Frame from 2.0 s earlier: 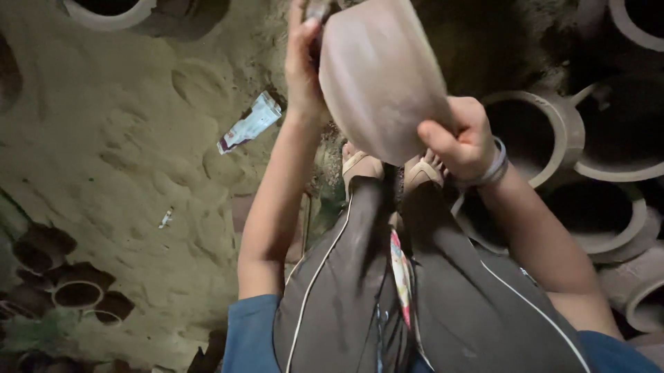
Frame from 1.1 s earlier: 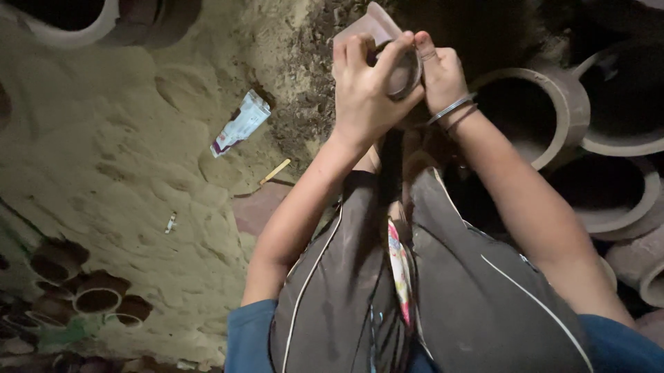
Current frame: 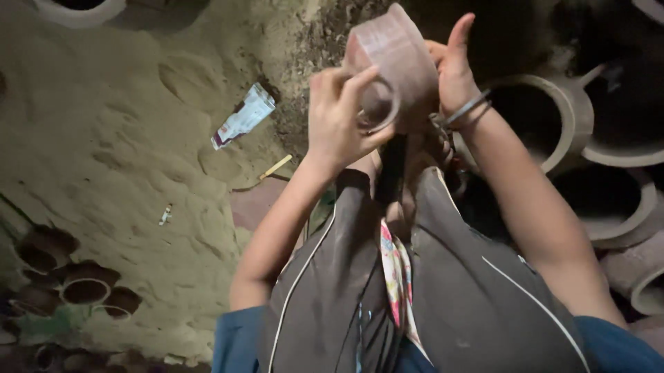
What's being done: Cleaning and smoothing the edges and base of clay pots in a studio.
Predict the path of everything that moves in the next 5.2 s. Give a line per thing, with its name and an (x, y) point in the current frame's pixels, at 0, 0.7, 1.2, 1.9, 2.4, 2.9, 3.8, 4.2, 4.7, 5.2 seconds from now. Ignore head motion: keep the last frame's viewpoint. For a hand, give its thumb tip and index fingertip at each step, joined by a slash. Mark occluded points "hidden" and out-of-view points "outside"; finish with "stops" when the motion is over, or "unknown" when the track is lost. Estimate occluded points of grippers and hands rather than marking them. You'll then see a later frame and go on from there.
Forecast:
wide clay pot: (394, 64) (393, 51) (395, 70) (405, 72) (394, 66) (391, 72) (387, 77) (387, 61) (395, 69) (396, 68)
metal ring scraper: (375, 104) (408, 90) (338, 102) (401, 24) (368, 58) (334, 94) hidden hidden hidden (349, 84)
left hand: (384, 119)/(367, 70) (417, 97)/(404, 50) (343, 106)/(323, 71) (411, 24)/outside (319, 40)/(332, 19) (341, 86)/(336, 40) outside/(360, 6) (426, 66)/(426, 44) (378, 6)/outside (351, 85)/(343, 58)
right hand: (472, 24)/(395, 58) (471, 20)/(398, 49) (459, 38)/(406, 40) (435, 18)/(405, 34) (457, 61)/(416, 41) (428, 50)/(403, 51) (430, 39)/(395, 47) (450, 27)/(404, 42) (441, 24)/(399, 35) (449, 28)/(401, 36)

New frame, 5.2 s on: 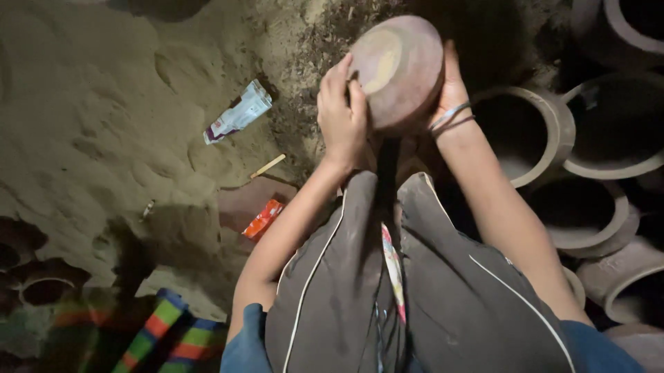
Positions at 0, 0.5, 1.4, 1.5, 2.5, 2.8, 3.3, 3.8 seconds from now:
wide clay pot: (396, 75) (385, 87) (397, 63) (399, 62) (400, 67) (401, 71) (392, 64) (384, 83)
metal ring scraper: (353, 85) (352, 34) (393, 77) (402, 73) (405, 86) (389, 72) (422, 98) (326, 14)
left hand: (355, 86)/(348, 60) (359, 17)/(361, 14) (404, 88)/(408, 42) (412, 84)/(413, 36) (412, 102)/(419, 57) (400, 93)/(402, 38) (423, 113)/(436, 71) outside
right hand: (449, 39)/(402, 45) (431, 50)/(400, 44) (437, 26)/(394, 28) (439, 25)/(401, 25) (458, 19)/(392, 30) (441, 26)/(384, 29) (431, 38)/(386, 52) (515, 64)/(395, 97)

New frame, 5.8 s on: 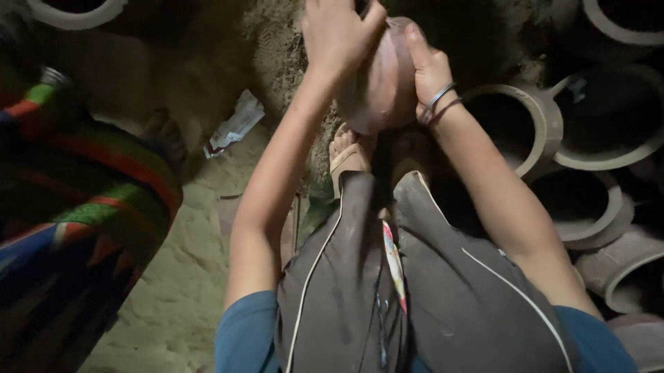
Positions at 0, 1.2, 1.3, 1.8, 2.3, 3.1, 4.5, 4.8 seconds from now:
wide clay pot: (380, 77) (386, 58) (383, 59) (603, 148) (659, 205) (590, 194) (616, 205) (616, 205)
metal ring scraper: (361, 8) (347, 111) (339, 115) (320, 91) (322, 83) (141, 16) (349, 119) (351, 119)
clay pot with seam: (79, 11) (79, 11) (79, 11) (79, 11) (79, 11) outside (372, 54) (376, 61)
left hand: (385, 9)/outside (369, 124)/(366, 103) (353, 125)/(345, 105) (335, 92)/(320, 59) (343, 80)/(319, 52) outside/(146, 10) (354, 102)/(351, 104) (350, 100)/(350, 105)
right hand: (416, 28)/(394, 35) (446, 12)/(396, 20) (431, 22)/(386, 28) (508, 238)/(541, 228) (572, 233)/(579, 217) (522, 215)/(545, 225) (367, 118)/(372, 111) (377, 122)/(380, 118)

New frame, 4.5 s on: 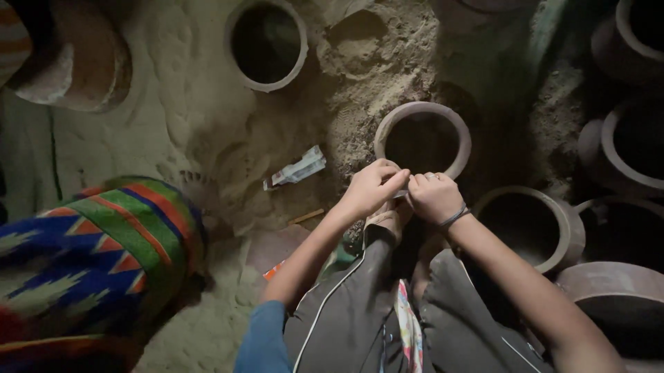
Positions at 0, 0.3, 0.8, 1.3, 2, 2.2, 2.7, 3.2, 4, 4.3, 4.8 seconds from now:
metal ring scraper: (396, 186) (399, 187) (399, 189) hidden hidden hidden (389, 123) hidden hidden (355, 177) hidden
clay pot with seam: (422, 145) (424, 151) (423, 150) (422, 150) (415, 154) (416, 156) (417, 153) (411, 153) (412, 142) (403, 147) (406, 151)
left hand: (405, 174)/(400, 177) (402, 172)/(399, 176) (405, 172)/(402, 174) (381, 152)/(386, 150) (413, 116)/(424, 103) (466, 147)/(467, 141) (399, 122)/(397, 107) (407, 117)/(414, 106) (398, 119)/(393, 100) (363, 171)/(350, 155) (431, 117)/(436, 106)
right hand: (409, 191)/(414, 187) (417, 196)/(421, 193) (410, 195)/(417, 190) (405, 199)/(416, 192) (384, 185)/(395, 186) (385, 189)/(395, 187) (436, 201)/(428, 184) (396, 193)/(396, 190) (396, 198)/(402, 185) (389, 191)/(395, 187) (387, 188)/(394, 187)

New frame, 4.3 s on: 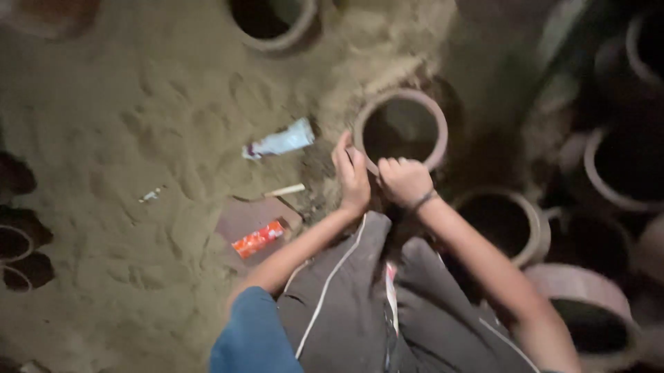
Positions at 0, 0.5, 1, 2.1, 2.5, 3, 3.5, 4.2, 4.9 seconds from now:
metal ring scraper: (351, 157) hidden hidden (372, 121) (373, 113) (395, 143) (398, 138) (401, 129) (403, 123)
clay pot with seam: (400, 133) (406, 136) (410, 140) (411, 139) (405, 135) (422, 160) (424, 161) stops
left hand: (359, 153)/(348, 134) (439, 107)/(445, 96) (400, 127)/(410, 85) (388, 129)/(368, 102) (388, 123)/(369, 94) (408, 154)/(395, 126) (409, 149)/(404, 118) (412, 138)/(404, 111) (416, 133)/(406, 105)
right hand: (382, 176)/(388, 174) (380, 173)/(387, 173) (388, 177)/(394, 175) (398, 106)/(397, 95) (414, 103)/(404, 86) (449, 136)/(427, 118) (447, 136)/(426, 117) (451, 135)/(437, 116) (450, 136)/(438, 115)

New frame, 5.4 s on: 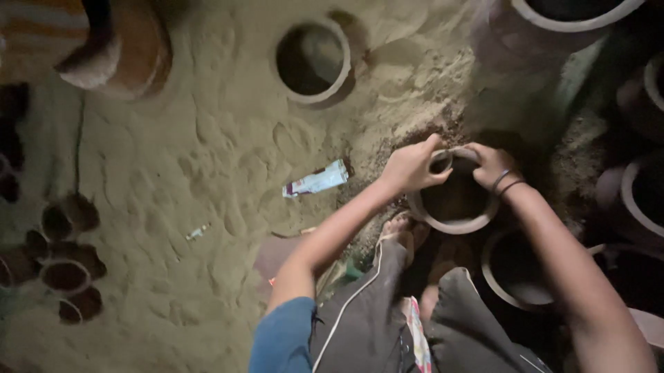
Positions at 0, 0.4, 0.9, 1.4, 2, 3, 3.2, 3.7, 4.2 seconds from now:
metal ring scraper: (439, 162) (399, 148) (426, 170) (431, 165) (458, 141) (433, 163) (470, 178) (487, 178) (408, 192)
clay pot with seam: (453, 191) (456, 190) (452, 189) (448, 190) (449, 195) (458, 176) (461, 170) (458, 161) (451, 174)
left hand: (450, 172)/(439, 146) (417, 151)/(401, 134) (440, 177)/(428, 152) (442, 170)/(434, 149) (469, 150)/(458, 126) (425, 181)/(437, 145) (470, 187)/(472, 149) (493, 190)/(506, 159) (422, 206)/(421, 173)
right hand: (476, 167)/(460, 149) (529, 106)/(482, 78) (465, 166)/(460, 136) (467, 164)/(451, 149) (466, 170)/(457, 159) (486, 174)/(468, 184) (521, 168)/(463, 175) (519, 171)/(465, 177) (493, 162)/(480, 187)

